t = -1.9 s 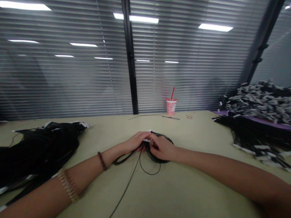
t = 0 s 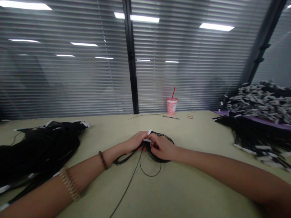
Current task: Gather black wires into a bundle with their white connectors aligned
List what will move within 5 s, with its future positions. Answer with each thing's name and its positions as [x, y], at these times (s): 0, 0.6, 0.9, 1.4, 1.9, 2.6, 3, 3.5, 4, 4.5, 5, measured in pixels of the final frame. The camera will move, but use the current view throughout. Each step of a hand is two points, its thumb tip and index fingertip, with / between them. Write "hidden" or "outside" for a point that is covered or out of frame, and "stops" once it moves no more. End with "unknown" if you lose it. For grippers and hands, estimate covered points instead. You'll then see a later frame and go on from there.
right hand: [154, 146]/[147, 139] [154, 147]/[147, 139] [153, 147]/[146, 132] [153, 147]/[144, 135] [153, 148]/[147, 138] [153, 146]/[149, 141] [151, 141]/[151, 143] [153, 140]/[153, 143] [152, 141]/[153, 144] [152, 144]/[155, 147] [152, 144]/[154, 146]

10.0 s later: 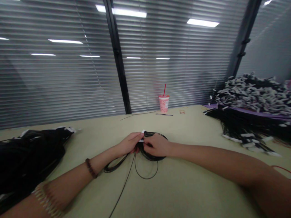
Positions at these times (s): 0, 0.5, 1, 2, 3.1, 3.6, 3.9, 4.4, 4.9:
left hand: [145, 134]/[145, 142] [145, 134]/[145, 142] [142, 129]/[142, 138] [141, 128]/[143, 138] [140, 128]/[143, 138] [140, 128]/[142, 139] [141, 129]/[141, 139] stops
right hand: [144, 146]/[147, 148] [145, 146]/[147, 148] [148, 140]/[145, 138] [149, 141]/[145, 139] [156, 114]/[152, 117] [169, 98]/[169, 101] [145, 138]/[147, 142] [149, 140]/[149, 144] [149, 141]/[149, 145]

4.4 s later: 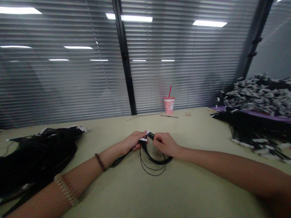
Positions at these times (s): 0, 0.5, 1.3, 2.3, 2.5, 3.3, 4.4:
black wire bundle with white connectors: [144, 144] [144, 143] [144, 144] [146, 150] [146, 150] [146, 148] [149, 147]
left hand: [147, 131]/[147, 141] [147, 131]/[147, 142] [147, 131]/[148, 141] [151, 138]/[152, 148] [151, 138]/[151, 148] [151, 136]/[152, 145] [148, 152]/[153, 150]
right hand: [155, 141]/[155, 145] [155, 142]/[155, 146] [154, 143]/[155, 146] [154, 144]/[153, 147] [154, 143]/[153, 147] [153, 146]/[151, 146] [151, 140]/[150, 137]

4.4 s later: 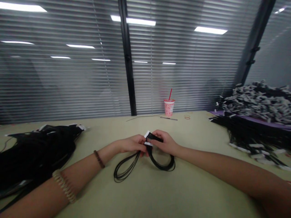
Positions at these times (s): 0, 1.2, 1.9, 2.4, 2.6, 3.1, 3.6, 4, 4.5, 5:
left hand: [147, 153]/[152, 151] [148, 153]/[150, 153] [148, 153]/[149, 151] [148, 152]/[148, 149] [149, 151]/[150, 147] [148, 154]/[147, 146] [149, 152]/[151, 147] [143, 137]/[147, 142] [148, 145]/[149, 144] [149, 151]/[150, 148]
right hand: [151, 141]/[150, 138] [151, 141]/[151, 135] [153, 140]/[150, 138] [152, 141]/[150, 139] [154, 137]/[152, 136] [153, 140]/[149, 139] [150, 143]/[152, 140] [152, 142]/[152, 140] [150, 144]/[151, 143] [150, 145]/[151, 144]

